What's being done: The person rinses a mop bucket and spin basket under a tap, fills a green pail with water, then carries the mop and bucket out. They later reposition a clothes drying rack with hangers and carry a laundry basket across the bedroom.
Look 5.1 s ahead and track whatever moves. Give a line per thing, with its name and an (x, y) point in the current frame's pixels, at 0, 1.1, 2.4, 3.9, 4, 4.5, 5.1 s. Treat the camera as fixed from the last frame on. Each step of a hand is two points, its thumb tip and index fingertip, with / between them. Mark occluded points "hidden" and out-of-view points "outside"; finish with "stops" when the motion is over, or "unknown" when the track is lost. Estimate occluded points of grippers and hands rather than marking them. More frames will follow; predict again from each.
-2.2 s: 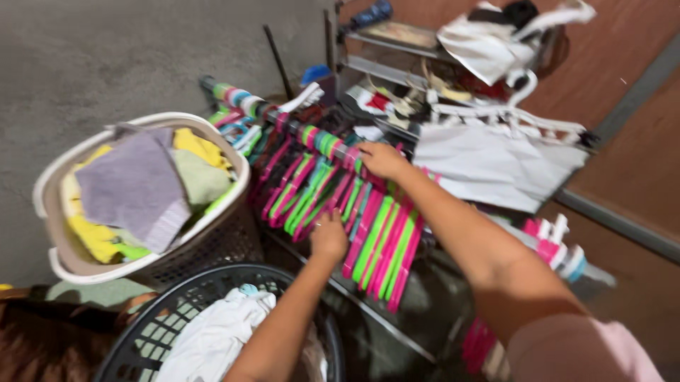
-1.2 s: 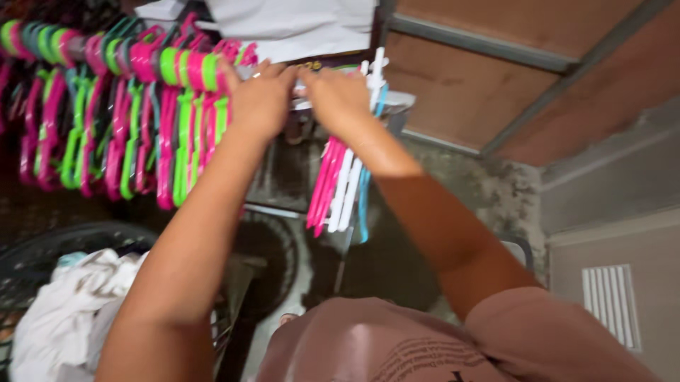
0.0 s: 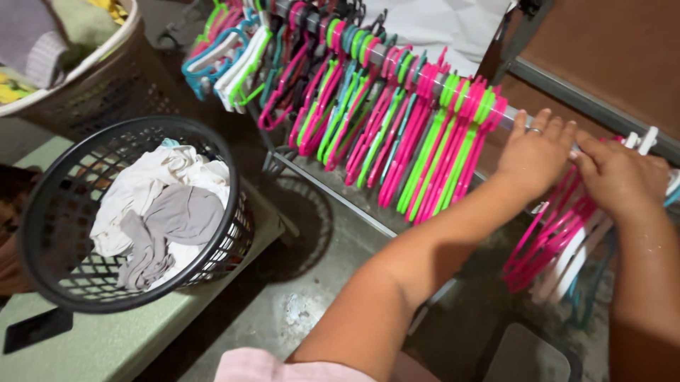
metal clothes rack with colorful hangers: (388, 117) (468, 127) (527, 114) (512, 144) (505, 155) (471, 184) (436, 259)
left hand: (561, 151)/(568, 120) (615, 138)/(623, 112) (666, 111)/(664, 97) outside/(676, 131) outside outside (644, 166)/(621, 156)
right hand: (575, 158)/(580, 142) (623, 146)/(624, 133) (657, 119)/(665, 105) (672, 153)/outside (672, 155)/outside (673, 156)/outside (630, 161)/(648, 157)

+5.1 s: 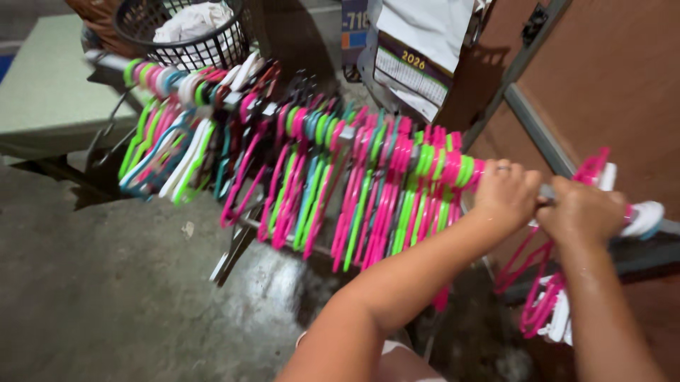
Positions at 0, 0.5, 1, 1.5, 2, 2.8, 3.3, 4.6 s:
metal clothes rack with colorful hangers: (329, 175) (244, 182) (116, 209) (52, 237) (121, 197) (269, 234) (351, 254) (351, 254)
brown wooden door with metal frame: (616, 111) (616, 111) (616, 111) (616, 111) (616, 111) (616, 111) (668, 124) (392, 68)
left hand: (541, 199)/(526, 182) (431, 157)/(414, 148) (300, 137)/(282, 132) (231, 139)/(211, 132) (208, 137)/(193, 103) (622, 266)/(656, 241) (652, 248)/(668, 217) (281, 179)/(260, 185)
right hand: (545, 202)/(560, 202) (428, 158)/(443, 152) (309, 141)/(317, 130) (239, 138)/(244, 131) (224, 137)/(211, 100) outside outside (328, 97)/(335, 83)

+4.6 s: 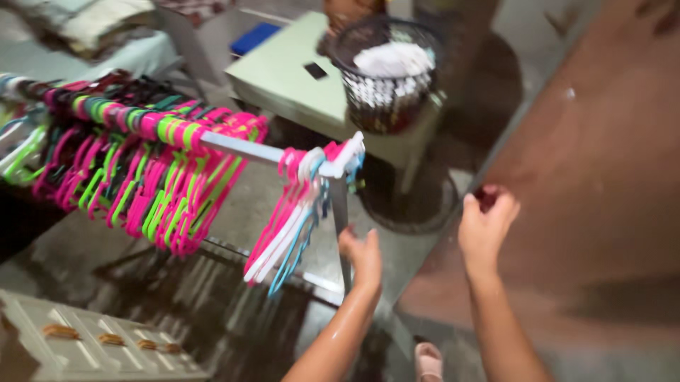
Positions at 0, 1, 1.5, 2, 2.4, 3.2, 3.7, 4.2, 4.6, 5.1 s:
metal clothes rack with colorful hangers: (170, 164) (202, 170) (262, 218) (300, 290) (309, 296) (349, 317) (401, 319) (416, 345) (443, 369) outside
brown wooden door with metal frame: (579, 207) (471, 135) (456, 126) (441, 126) (428, 125) (503, 130) (532, 138) (516, 128) (527, 136) (513, 144)
left hand: (373, 234)/(352, 225) (315, 216)/(311, 226) (353, 265)/(337, 270) (393, 326)/(378, 353) (422, 347)/(411, 370) (465, 370)/outside (509, 372)/outside outside outside outside
right hand: (469, 196)/(487, 187) (415, 129)/(422, 110) (383, 109)/(380, 96) unknown

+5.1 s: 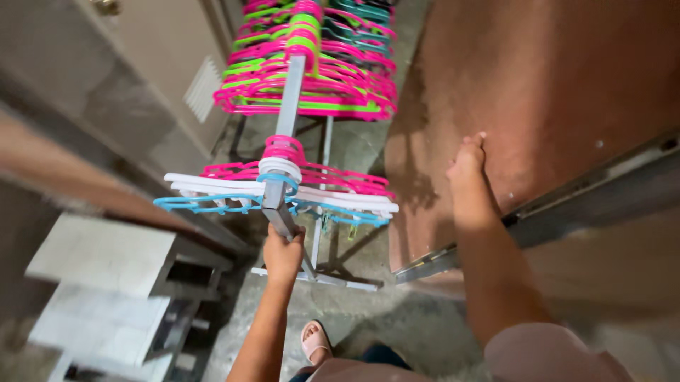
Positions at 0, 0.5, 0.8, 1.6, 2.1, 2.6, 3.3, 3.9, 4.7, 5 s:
metal clothes rack with colorful hangers: (297, 95) (294, 116) (244, 243) (285, 191) (266, 257) (214, 342) outside outside outside outside
brown wooden door with metal frame: (531, 101) (503, 70) (484, 73) (505, 47) (505, 47) (505, 47) (505, 47) (505, 47) (232, 34) (282, 49)
left hand: (302, 230)/(289, 225) (302, 264)/(288, 261) (305, 283)/(290, 283) (287, 363)/outside outside outside outside outside (246, 63)/(236, 61) (285, 59)/(286, 49)
right hand: (487, 124)/(466, 128) (453, 123)/(443, 124) (439, 120)/(432, 121) (385, 148)/(376, 149) (268, 263)/(243, 250) outside outside outside (284, 23)/(268, 22) (306, 22)/(298, 13)

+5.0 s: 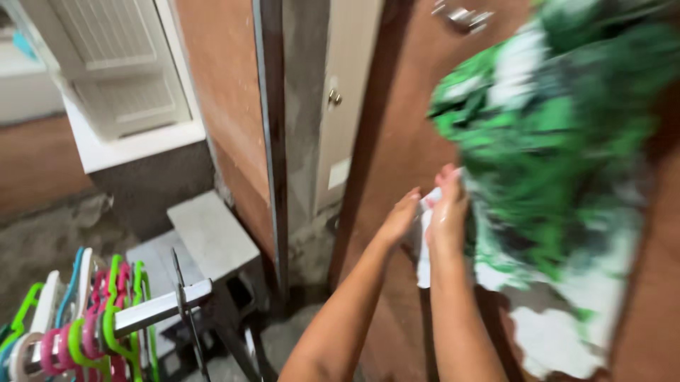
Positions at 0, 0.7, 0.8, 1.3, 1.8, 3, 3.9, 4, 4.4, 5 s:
brown wooden door with metal frame: (425, 180) (532, 178) (570, 162) (533, 116) (466, 44) (466, 44) (466, 44) (466, 44) (466, 44) hidden
left hand: (422, 187)/(426, 181) (480, 187)/(481, 179) (488, 192)/(489, 185) (494, 207)/(503, 201) (490, 220)/(502, 223) (441, 272)/(452, 288) (482, 236)/(486, 250) (488, 232)/(494, 244) (519, 228)/(531, 240) (608, 266)/(618, 272)
right hand: (455, 173)/(451, 164) (533, 171)/(555, 156) (529, 183)/(554, 172) (530, 250)/(548, 261) (493, 248)/(504, 249) (433, 285)/(446, 298) (465, 241)/(478, 253) (475, 240)/(487, 249) (520, 245)/(526, 248) (653, 303)/(637, 326)

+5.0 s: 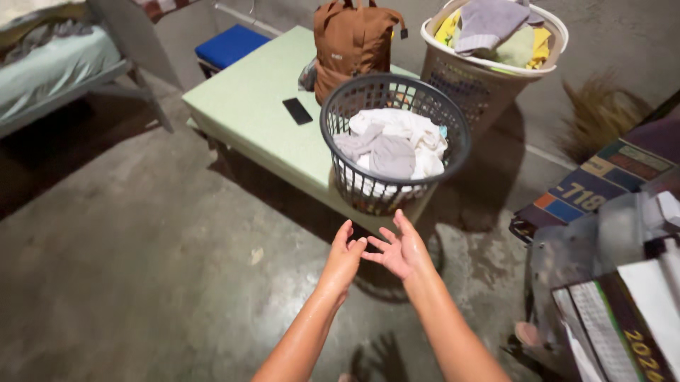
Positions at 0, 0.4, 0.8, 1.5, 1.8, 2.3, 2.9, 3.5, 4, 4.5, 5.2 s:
black round laundry basket with clothes: (393, 143) (394, 141) (397, 148) (357, 145) hidden hidden hidden hidden hidden hidden hidden
left hand: (362, 238)/(349, 219) (373, 192)/(341, 188) (370, 193)/(359, 195) (312, 171)/(280, 181) (147, 283)/(117, 295) outside outside outside outside outside outside
right hand: (400, 214)/(394, 218) (423, 196)/(413, 215) (413, 200)/(395, 204) (326, 178)/(304, 188) (186, 226)/(168, 237) (12, 341)/(1, 365) outside outside outside outside outside

